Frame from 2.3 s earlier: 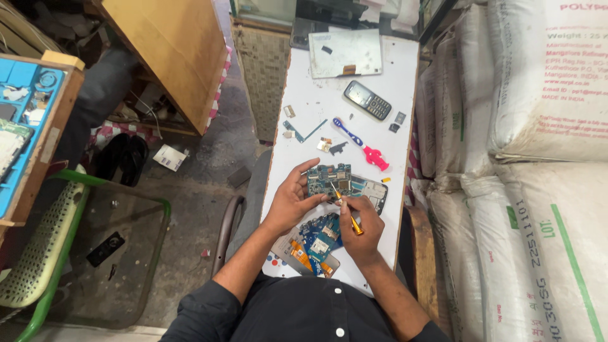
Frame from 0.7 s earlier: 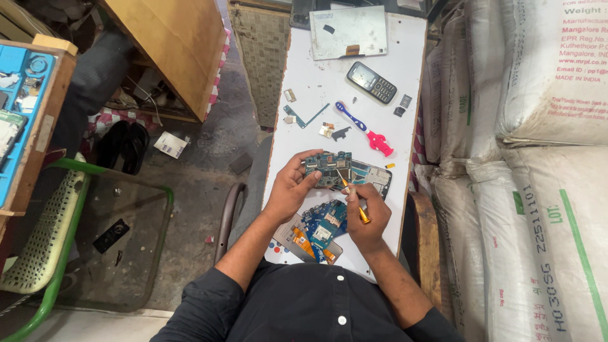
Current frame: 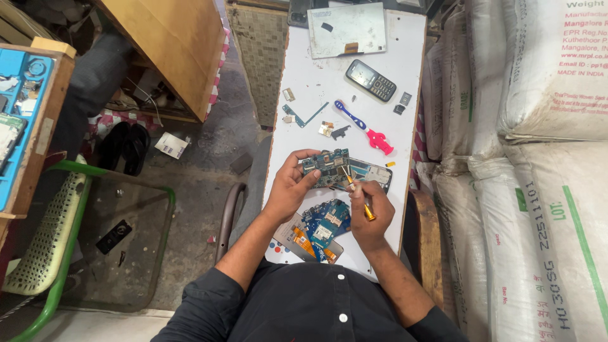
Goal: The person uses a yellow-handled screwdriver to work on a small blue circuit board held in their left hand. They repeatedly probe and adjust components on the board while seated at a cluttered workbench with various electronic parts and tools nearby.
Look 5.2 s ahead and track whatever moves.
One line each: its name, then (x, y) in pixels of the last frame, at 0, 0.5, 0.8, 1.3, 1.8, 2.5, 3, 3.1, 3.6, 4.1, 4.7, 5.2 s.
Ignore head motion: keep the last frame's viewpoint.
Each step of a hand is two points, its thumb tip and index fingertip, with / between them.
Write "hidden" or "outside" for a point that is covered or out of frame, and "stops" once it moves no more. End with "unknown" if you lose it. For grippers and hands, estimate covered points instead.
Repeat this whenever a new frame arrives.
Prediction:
right hand: (354, 190)/(353, 185) (353, 189)/(353, 185) (353, 190)/(351, 188) (351, 188)/(352, 185) (344, 189)/(348, 180) (339, 192)/(339, 182) (349, 190)/(349, 181) (350, 189)/(350, 181) (344, 191)/(342, 180) (344, 194)/(336, 182) (352, 190)/(350, 179) (355, 188)/(357, 176)

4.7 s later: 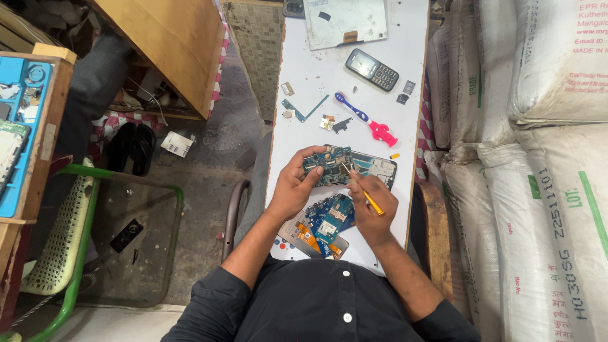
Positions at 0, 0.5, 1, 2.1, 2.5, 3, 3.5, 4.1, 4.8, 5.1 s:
small blue-green circuit board: (328, 164) (330, 164) (331, 166) (332, 169) (332, 170) (331, 169) (329, 170) (327, 172) (323, 177) (323, 180)
yellow-handled screwdriver: (364, 191) (365, 187) (367, 188) (368, 189) (370, 188) (367, 186) (371, 186) (367, 189) (373, 190) (376, 189)
left hand: (322, 169)/(324, 149) (326, 173)/(328, 152) (328, 174)/(331, 155) (328, 175)/(332, 157) (327, 176)/(332, 156) (327, 176)/(332, 156) (328, 180)/(337, 162) (326, 182)/(335, 164) (328, 194)/(337, 171) (330, 200)/(340, 177)
right hand: (353, 185)/(351, 173) (356, 182)/(358, 170) (358, 184)/(360, 174) (360, 183)/(364, 173) (360, 183)/(363, 174) (359, 183)/(360, 172) (362, 183)/(361, 172) (357, 186)/(359, 172) (364, 184)/(362, 172) (366, 184)/(362, 172)

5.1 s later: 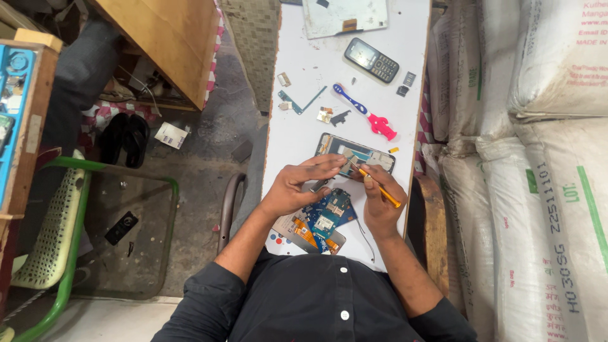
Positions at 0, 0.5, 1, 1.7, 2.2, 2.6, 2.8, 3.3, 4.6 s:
small blue-green circuit board: (323, 176) (324, 173) (321, 160) (321, 157) (323, 161) (326, 164) (327, 168) stops
yellow-handled screwdriver: (377, 185) (372, 185) (359, 178) (353, 172) (358, 182) (361, 190) stops
left hand: (329, 196)/(340, 173) (328, 190)/(337, 165) (318, 166)/(327, 151) (314, 162)/(320, 146) (322, 168)/(330, 154) (324, 172)/(334, 157) (327, 174)/(337, 159) (327, 171)/(338, 157) (324, 170)/(332, 156)
right hand: (367, 181)/(363, 168) (362, 182)/(361, 166) (349, 190)/(358, 164) (363, 185)/(349, 181) (375, 208)/(368, 165) (349, 191)/(360, 166) (353, 187)/(358, 169) stops

